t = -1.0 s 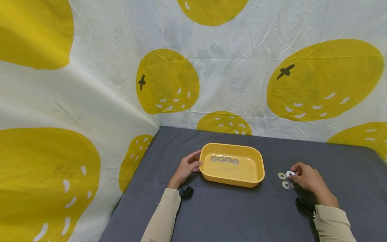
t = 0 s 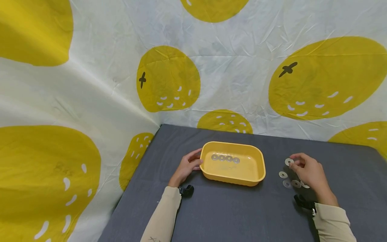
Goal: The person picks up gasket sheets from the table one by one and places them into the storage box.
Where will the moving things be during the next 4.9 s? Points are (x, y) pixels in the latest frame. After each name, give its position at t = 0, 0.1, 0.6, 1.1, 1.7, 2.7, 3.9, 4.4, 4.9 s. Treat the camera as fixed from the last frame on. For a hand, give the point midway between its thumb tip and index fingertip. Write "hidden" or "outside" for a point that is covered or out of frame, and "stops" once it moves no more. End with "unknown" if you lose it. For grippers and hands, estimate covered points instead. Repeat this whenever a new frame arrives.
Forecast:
silver metal ring gasket: (289, 162) (288, 161) (278, 157) (267, 157) (253, 161) (244, 159) stops
right hand: (295, 162) (293, 160) (284, 157) (273, 157) (259, 161) (248, 157) (246, 158) (248, 161) (254, 148)

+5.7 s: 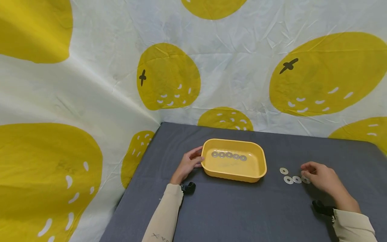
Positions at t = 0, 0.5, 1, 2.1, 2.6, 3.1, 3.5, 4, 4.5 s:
silver metal ring gasket: (306, 179) (305, 179) (306, 178) (272, 154) (249, 152) (232, 153) (226, 154) (220, 155) (219, 160)
right hand: (306, 171) (310, 179) (312, 180) (278, 156) (254, 153) (237, 153) (231, 154) (225, 155) (223, 159)

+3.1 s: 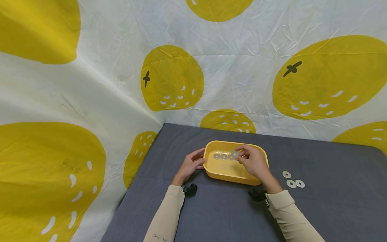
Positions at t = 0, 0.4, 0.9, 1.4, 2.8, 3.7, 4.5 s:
silver metal ring gasket: (235, 155) (229, 156) (222, 157) (221, 162) stops
right hand: (240, 155) (233, 156) (227, 157) (225, 161) (265, 154) (304, 183) (306, 184)

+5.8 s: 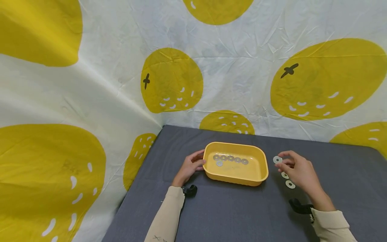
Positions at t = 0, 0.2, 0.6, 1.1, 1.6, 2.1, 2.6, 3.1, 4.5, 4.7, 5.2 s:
silver metal ring gasket: (278, 160) (270, 158) (257, 155) (244, 154) (231, 157) (227, 159) (228, 163) stops
right hand: (282, 161) (275, 158) (263, 155) (248, 153) (237, 155) (232, 158) (232, 162) (231, 163) (290, 162) (293, 170) (292, 176)

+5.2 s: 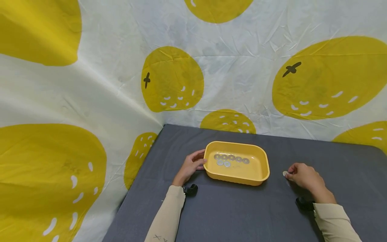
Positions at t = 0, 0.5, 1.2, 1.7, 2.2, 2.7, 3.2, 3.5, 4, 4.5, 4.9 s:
silver metal ring gasket: (287, 174) (287, 173) (285, 172) (282, 170) (278, 161) (269, 157) (256, 156) (249, 156) (240, 158) (240, 163) (241, 164)
right hand: (293, 176) (294, 176) (289, 173) (285, 169) (281, 161) (273, 156) (261, 157) (253, 157) (244, 159) (244, 162) (244, 164)

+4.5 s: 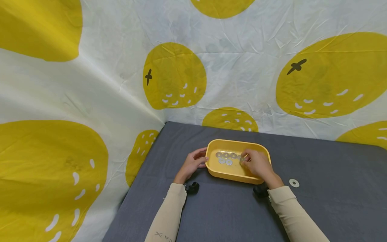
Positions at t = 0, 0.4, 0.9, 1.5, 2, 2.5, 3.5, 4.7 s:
right hand: (246, 161) (246, 163) (247, 164) (250, 154) (279, 157) (297, 180) (300, 183) (296, 175)

